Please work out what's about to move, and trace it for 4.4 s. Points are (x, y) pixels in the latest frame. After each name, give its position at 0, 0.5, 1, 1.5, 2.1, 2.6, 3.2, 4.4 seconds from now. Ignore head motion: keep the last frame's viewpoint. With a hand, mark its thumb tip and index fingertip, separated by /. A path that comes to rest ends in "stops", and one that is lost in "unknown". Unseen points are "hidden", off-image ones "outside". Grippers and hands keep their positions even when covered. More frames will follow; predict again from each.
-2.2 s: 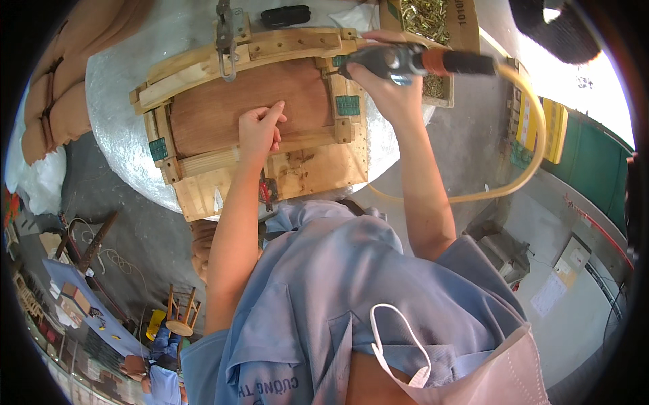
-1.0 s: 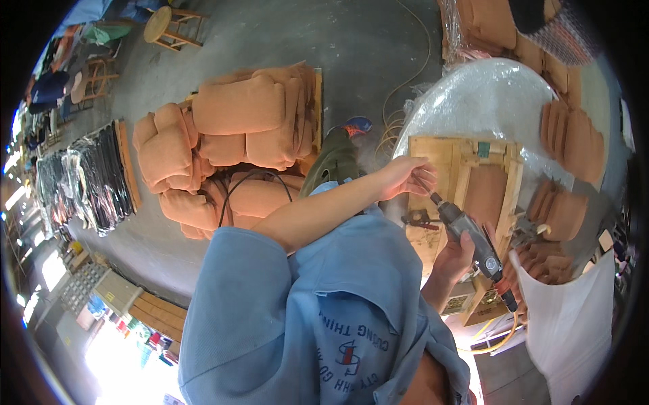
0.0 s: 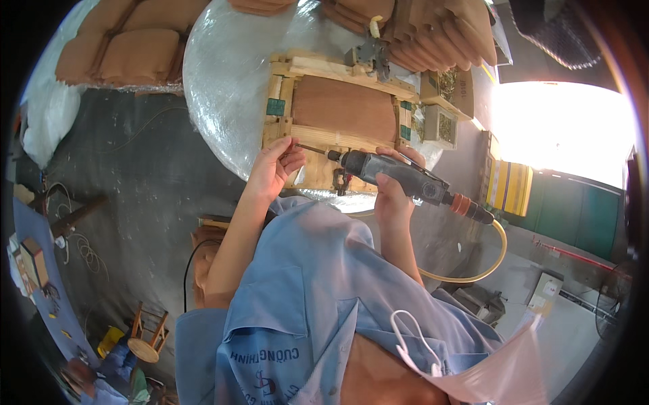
grey pneumatic screwdriver: (408, 180) (417, 164) (421, 161) (419, 163) (416, 126) (367, 78) (354, 78) (340, 85)
left hand: (284, 139)/(295, 140) (301, 134)/(304, 131) (303, 130)/(312, 128) (298, 127)/(303, 128) (293, 105)/(298, 114) (299, 97)/(292, 102) stops
right hand: (379, 180)/(402, 147) (392, 159)/(414, 134) (400, 155)/(417, 132) (395, 158)/(412, 133) (386, 119)/(403, 99) (332, 77)/(349, 58) (321, 76)/(335, 57) (309, 82)/(321, 64)

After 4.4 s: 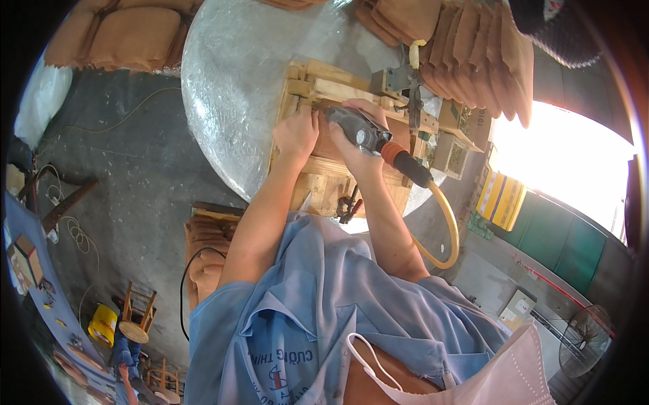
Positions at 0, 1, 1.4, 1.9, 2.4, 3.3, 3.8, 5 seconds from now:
grey pneumatic screwdriver: (367, 136) (373, 109) (355, 168) (305, 212) (351, 227) (383, 208) (394, 148) (374, 133)
left hand: (316, 113)/(305, 119) (313, 111)/(303, 111) (249, 157)/(248, 139) (199, 206)/(199, 185) (233, 184)/(237, 169) (276, 154)/(283, 152) (301, 127)/(272, 113) (307, 130)/(277, 114)
right hand: (332, 123)/(350, 104) (342, 105)/(361, 87) (330, 171)/(345, 141) (289, 225)/(292, 187) (315, 234)/(335, 209) (349, 203)/(374, 184) (356, 138)/(378, 118) (341, 126)/(359, 107)

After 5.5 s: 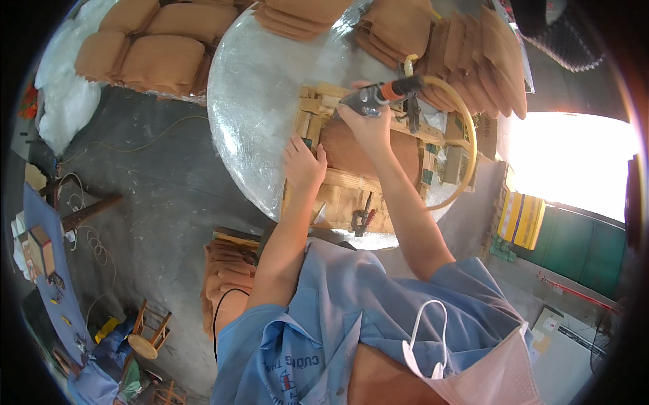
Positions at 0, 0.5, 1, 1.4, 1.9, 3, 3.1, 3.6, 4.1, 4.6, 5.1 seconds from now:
grey pneumatic screwdriver: (371, 98) (367, 89) (437, 144) (445, 225) (429, 204) (433, 181) (434, 180) (431, 182) (433, 185) stops
left hand: (319, 148)/(293, 133) (320, 149)/(293, 133) (315, 145)/(290, 132) (308, 140)/(281, 127) (308, 133)/(267, 139) (310, 134)/(275, 139) (310, 134)/(276, 140) (311, 137)/(282, 143) (315, 139)/(285, 144) stops
right hand: (341, 107)/(353, 87) (339, 101)/(349, 83) (400, 137)/(421, 110) (461, 231)/(451, 222) (440, 213)/(431, 200) (443, 188)/(432, 175) (440, 186)/(430, 176) (438, 198)/(427, 188) (449, 128)/(440, 125) (394, 44)/(391, 48) (437, 53)/(422, 57)

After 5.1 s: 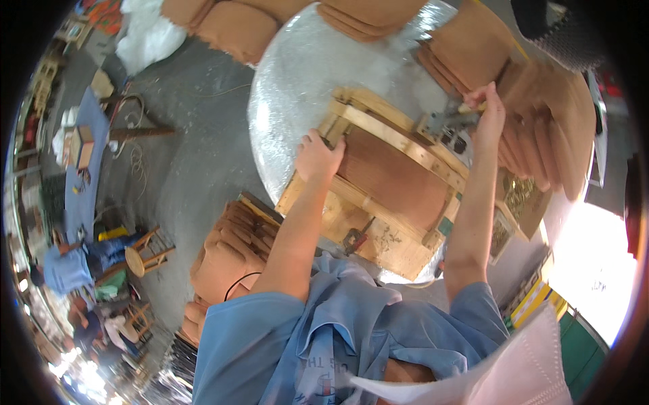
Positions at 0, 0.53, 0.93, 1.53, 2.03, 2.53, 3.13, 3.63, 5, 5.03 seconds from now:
wooden clamping bar: (373, 208) (373, 208) (373, 208) (373, 208) (386, 214) (388, 278) (380, 290) (403, 213) (295, 112) (295, 112)
wooden clamping bar: (406, 147) (406, 147) (406, 147) (406, 147) (406, 147) (406, 147) (418, 153) (292, 100) (288, 82) (288, 82)
left hand: (341, 141)/(314, 135) (340, 140)/(309, 137) (341, 138)/(310, 134) (333, 192)/(346, 173) (336, 196)/(349, 181) (372, 217)/(379, 201) (396, 159)/(398, 134) (291, 117)/(288, 125) (283, 109)/(271, 119) (283, 110)/(268, 118)
right hand: (490, 84)/(473, 86) (354, 225)/(358, 220) (365, 219)/(358, 227) (338, 250)/(339, 248) (342, 241)/(343, 240) (380, 261)/(383, 246) (374, 274)/(376, 266) (364, 205)/(370, 190) (398, 206)/(387, 208) (402, 207)/(389, 210)

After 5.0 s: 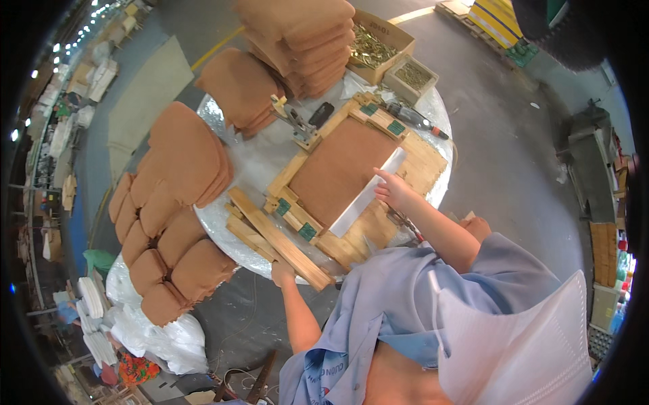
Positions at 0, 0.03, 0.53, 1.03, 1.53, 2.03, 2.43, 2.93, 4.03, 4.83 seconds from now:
brown cushion panel: (343, 172) (343, 172) (339, 168) (343, 153) (305, 228) (235, 141) (217, 85) (219, 78) (227, 76) (227, 76)
brown cushion panel: (188, 150) (188, 150) (188, 150) (188, 150) (188, 150) (188, 150) (188, 150) (188, 150) (179, 153) (177, 136)
left hand: (273, 248)/(281, 260) (274, 248)/(279, 262) (271, 260)/(280, 263) (294, 199)/(287, 188) (301, 214)/(305, 206) (257, 196)/(233, 202) (280, 226)/(254, 233) (279, 229)/(255, 234) (201, 185)/(201, 192) (180, 175)/(181, 171)
right hand: (370, 169)/(375, 177) (372, 165)/(378, 176) (356, 155)/(362, 157) (353, 189)/(360, 163) (385, 210)/(388, 178) (304, 168)/(293, 164) (232, 82)/(239, 84) (241, 84)/(249, 83) (424, 205)/(422, 199) (425, 210)/(424, 206)

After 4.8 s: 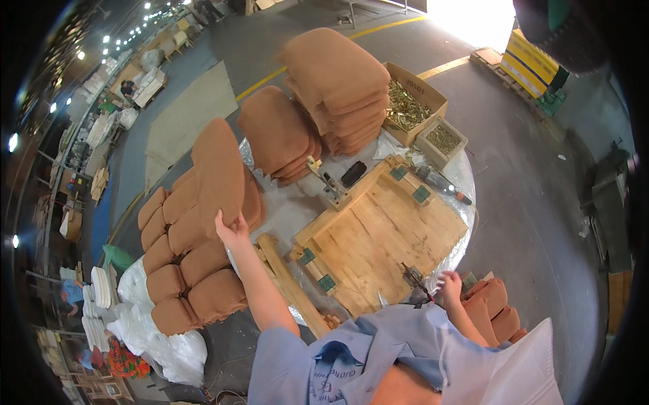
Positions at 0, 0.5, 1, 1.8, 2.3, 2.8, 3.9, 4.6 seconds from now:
brown cushion panel: (219, 174) (410, 266) (429, 299) (408, 213) (379, 223) (366, 223) stops
left hand: (217, 211)/(219, 206) (326, 330)/(330, 311) (334, 298)/(351, 292) (330, 259)/(304, 253) (325, 271)/(311, 267) (320, 275)/(298, 272) (422, 198)/(416, 193) (420, 192)/(416, 184)
right hand: (443, 275)/(442, 271) (437, 197)/(414, 183) (472, 259)/(458, 243) (447, 213)/(443, 205) (415, 218)/(408, 212) (395, 221)/(393, 225) (432, 211)/(428, 198) (412, 198)/(406, 181)

